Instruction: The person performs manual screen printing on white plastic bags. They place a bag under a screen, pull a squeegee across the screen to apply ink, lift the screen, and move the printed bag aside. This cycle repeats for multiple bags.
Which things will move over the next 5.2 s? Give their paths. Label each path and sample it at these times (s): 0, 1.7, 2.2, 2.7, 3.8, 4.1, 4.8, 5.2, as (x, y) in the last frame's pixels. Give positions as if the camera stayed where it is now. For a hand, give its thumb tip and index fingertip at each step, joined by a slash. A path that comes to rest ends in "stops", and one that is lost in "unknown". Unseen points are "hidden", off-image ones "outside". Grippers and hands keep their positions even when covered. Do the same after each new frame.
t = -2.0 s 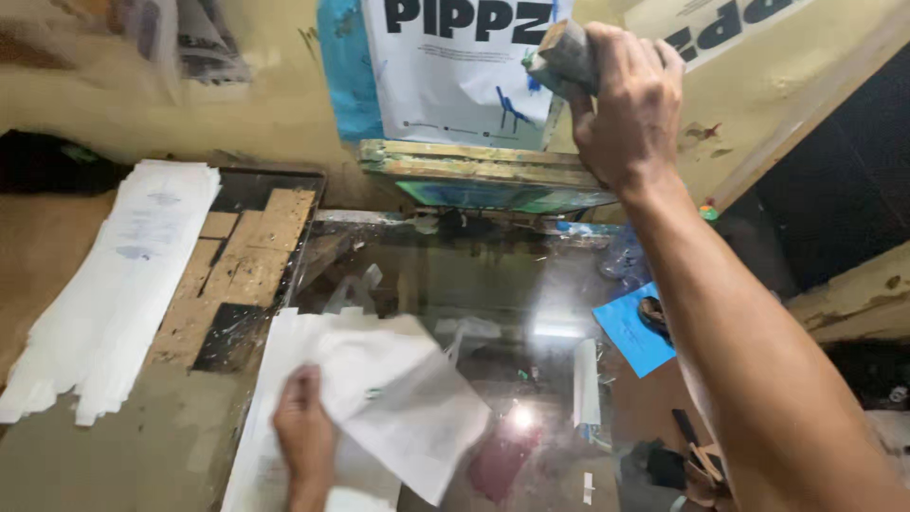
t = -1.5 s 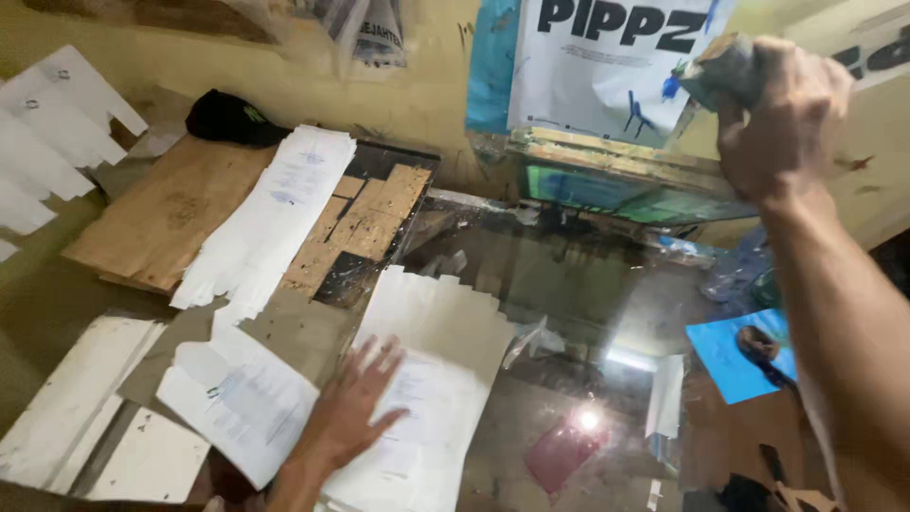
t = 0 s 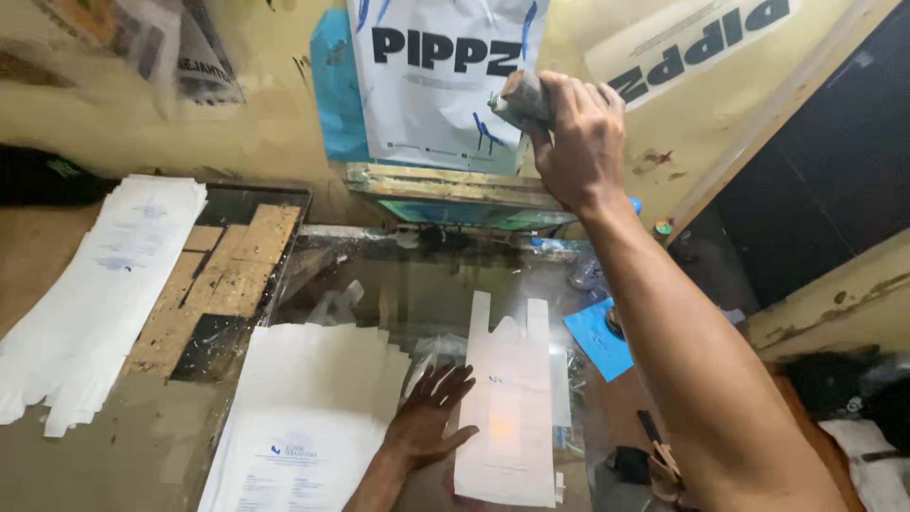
wooden squeegee: (532, 101) (529, 238) (474, 254) (511, 282) (501, 353) (505, 341) (533, 229) (524, 122)
wooden screen printing frame: (462, 196) (456, 305) (458, 319) (460, 330) (455, 319) (451, 321) (451, 267) (450, 211)
white plastic bag: (506, 410) hidden hidden (460, 455) (460, 455) (460, 455) (460, 455) (503, 412)
right hand: (532, 131)/(542, 94) (535, 262)/(540, 230) (481, 259)/(464, 244) (528, 305)/(515, 274) (510, 370)/(504, 346) (519, 357)/(506, 329) (534, 251)/(547, 223) (531, 148)/(538, 113)

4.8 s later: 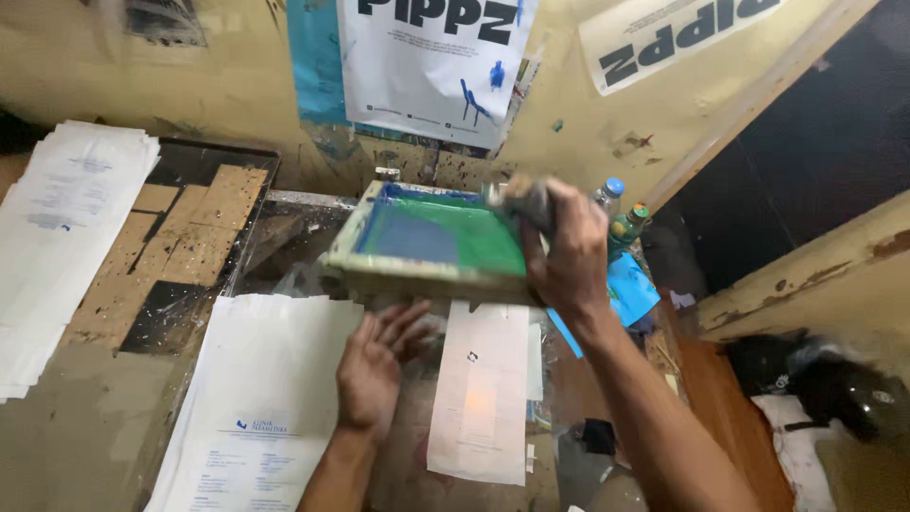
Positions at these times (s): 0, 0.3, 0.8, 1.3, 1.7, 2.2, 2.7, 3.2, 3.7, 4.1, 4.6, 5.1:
wooden squeegee: (528, 203) (526, 90) (534, 92) (529, 88) (527, 88) (531, 91) (534, 88) (535, 83) (536, 84) (520, 157) (475, 289) (485, 325)
wooden screen printing frame: (441, 239) (442, 180) (463, 183) (465, 181) (453, 178) (462, 183) (461, 179) (457, 177) (455, 179) (458, 215) (434, 305) (433, 306)
white plastic bag: (481, 390) (488, 388) (270, 398) (92, 412) (92, 412) hidden hidden hidden hidden hidden hidden hidden
white plastic bag: (266, 412) (266, 412) (266, 412) (271, 449) (421, 364) (497, 396) (501, 398) (496, 397) (494, 398) (476, 426) stops
left hand: (366, 325)/(411, 311) (468, 325)/(463, 297) (146, 390)/(157, 390) outside/(104, 508) (437, 400)/(442, 365) (457, 424)/(457, 380) (456, 414)/(460, 370) (457, 414)/(458, 369) (456, 412)/(457, 369) (381, 311)/(400, 288) (393, 401)/(406, 409) (388, 405)/(400, 407)
right hand: (527, 227)/(543, 197) (530, 118)/(541, 81) (540, 119)/(554, 87) (530, 121)/(544, 79) (533, 118)/(538, 78) (533, 119)/(540, 78) (532, 119)/(545, 79) (535, 116)/(546, 74) (533, 116)/(548, 75) (524, 168)/(531, 153) (488, 310)/(479, 283) (495, 349)/(487, 323)

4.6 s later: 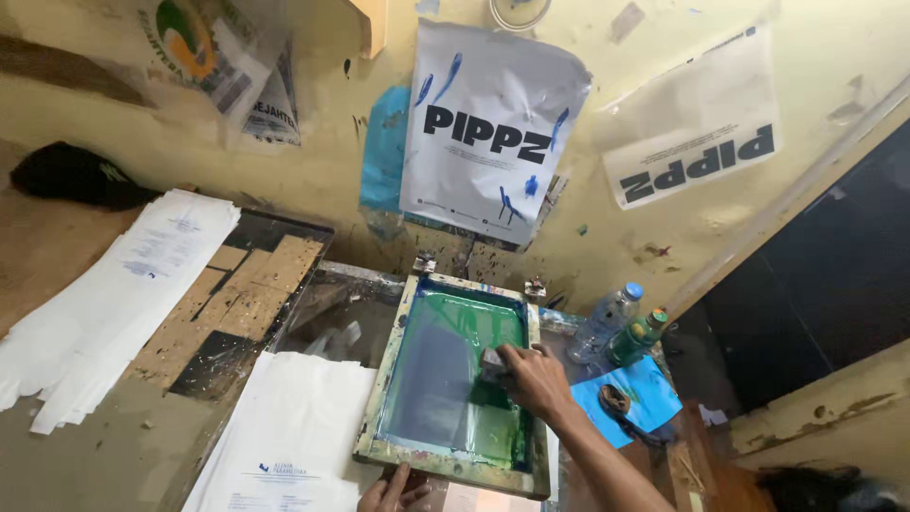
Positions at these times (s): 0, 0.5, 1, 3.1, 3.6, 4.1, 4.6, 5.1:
wooden squeegee: (499, 367) (506, 403) (499, 393) (541, 200) (551, 195) (544, 200) (560, 198) (540, 195)
wooden screen printing frame: (458, 378) (457, 379) (452, 381) (473, 264) (468, 250) (485, 269) (497, 261) (480, 258)
white plastic bag: (287, 448) (287, 448) (287, 448) (287, 448) (287, 448) (287, 448) (297, 447) (485, 459)
right hand: (509, 389)/(503, 361) (514, 429)/(509, 401) (508, 411)/(502, 385) (547, 238)/(555, 192) (545, 222)/(560, 183) (547, 243)/(549, 194) (566, 237)/(571, 193) (542, 222)/(551, 189)

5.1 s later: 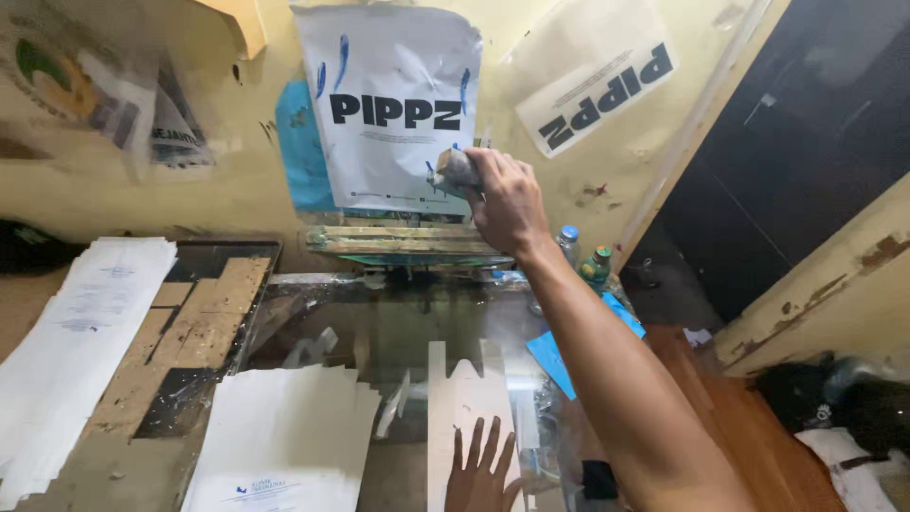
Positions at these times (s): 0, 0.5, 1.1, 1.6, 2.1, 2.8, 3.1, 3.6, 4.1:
wooden squeegee: (459, 172) (465, 170) (466, 171) (464, 195) (472, 328) (469, 377) (466, 379) (473, 208) (460, 167)
wooden screen printing frame: (415, 247) (418, 244) (420, 245) (411, 247) (429, 348) (421, 350) (424, 352) (410, 266) (401, 242)
white plastic bag: (471, 438) (486, 443) (481, 443) (429, 437) (429, 437) (429, 437) (429, 437) (454, 412) (444, 435)
left hand: (531, 487)/(518, 438) (450, 473)/(453, 426) (451, 471)/(452, 425) (371, 359)/(392, 333) (395, 454)/(404, 456) (389, 460)/(401, 470) (390, 462)/(402, 478) (424, 364)/(434, 369) (408, 397)/(411, 387)
right hand: (469, 198)/(468, 164) (469, 196)/(473, 162) (474, 199)/(475, 163) (476, 227)/(471, 205) (483, 352)/(474, 325) (472, 400)/(469, 370) (485, 392)/(468, 379) (477, 237)/(478, 204) (470, 194)/(471, 157)

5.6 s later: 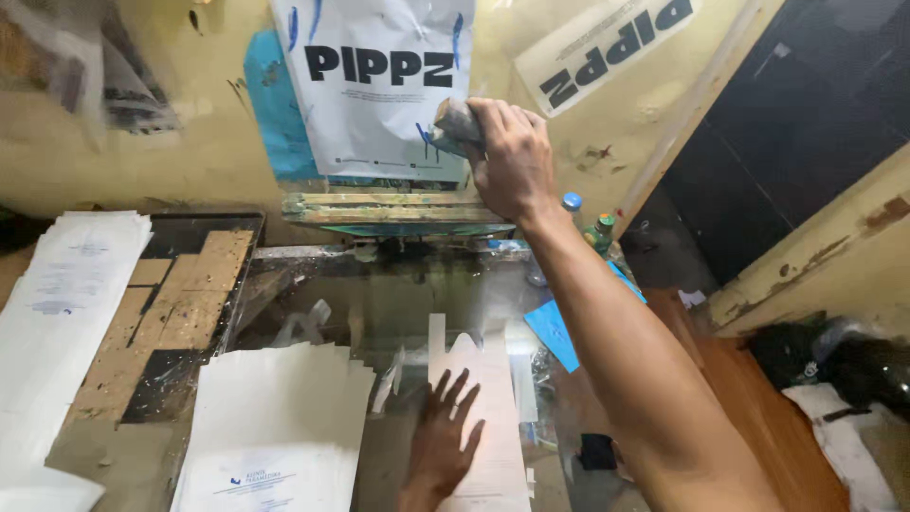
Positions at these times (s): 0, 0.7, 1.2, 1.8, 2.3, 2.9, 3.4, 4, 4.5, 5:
wooden squeegee: (462, 128) (465, 124) (464, 120) (460, 128) (475, 293) (458, 368) (463, 345) (469, 129) (457, 118) (462, 120)
wooden screen printing frame: (405, 215) (406, 211) (404, 210) (403, 215) (422, 323) (416, 324) (417, 325) (404, 215) (407, 198) (409, 202)
white plastic bag: (273, 444) (472, 412) (474, 411) (449, 442) (449, 442) (449, 442) (449, 442) (477, 407) (240, 460) outside
white plastic bag: hidden (263, 455) (263, 455) (263, 455) (263, 455) (263, 455) (263, 455) (263, 455) (263, 455) (265, 499)
left hand: (488, 432)/(481, 391) (448, 440)/(445, 392) (448, 442)/(446, 393) (414, 387)/(409, 350) (389, 428)/(398, 437) (384, 431)/(395, 438) (384, 436)/(398, 446) (465, 358)/(455, 332) (120, 489)/(139, 483) outside/(283, 463)
right hand: (470, 157)/(471, 116) (469, 152)/(471, 112) (471, 150)/(474, 111) (467, 160)/(468, 124) (489, 312)/(483, 281) (482, 376)/(457, 357) (488, 355)/(464, 337) (479, 154)/(482, 115) (462, 130)/(455, 96) unknown

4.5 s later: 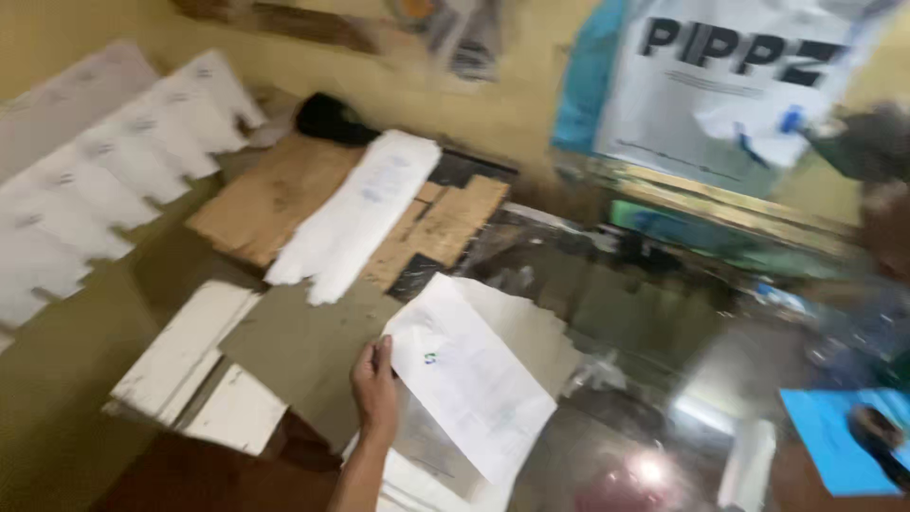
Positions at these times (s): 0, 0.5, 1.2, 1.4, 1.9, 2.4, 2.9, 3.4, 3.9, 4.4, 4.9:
wooden squeegee: (867, 149) (877, 153) (891, 159) (895, 158) (902, 154) (907, 153) (898, 151) (901, 153) (904, 153) (785, 334) (705, 388)
wooden screen printing frame: (732, 220) (736, 227) (742, 236) (740, 235) (742, 233) (744, 230) (738, 232) (744, 235) (747, 237) (668, 348) (655, 350)
white plastic bag: (469, 377) (311, 349) hidden hidden hidden hidden hidden hidden hidden hidden hidden
white plastic bag: (455, 469) (461, 417) (687, 489) (689, 499) (682, 489) (693, 482) (688, 481) (689, 480) (697, 480) outside outside
left hand: (393, 348)/(402, 350) (484, 461)/(493, 399) outside/(739, 485) (662, 497)/(675, 454) (709, 482)/(707, 457) (670, 460)/(673, 421) (630, 488)/(653, 444) (630, 491)/(649, 444) (641, 482)/(657, 430) (592, 422)/(578, 428) (574, 433)/(583, 442)

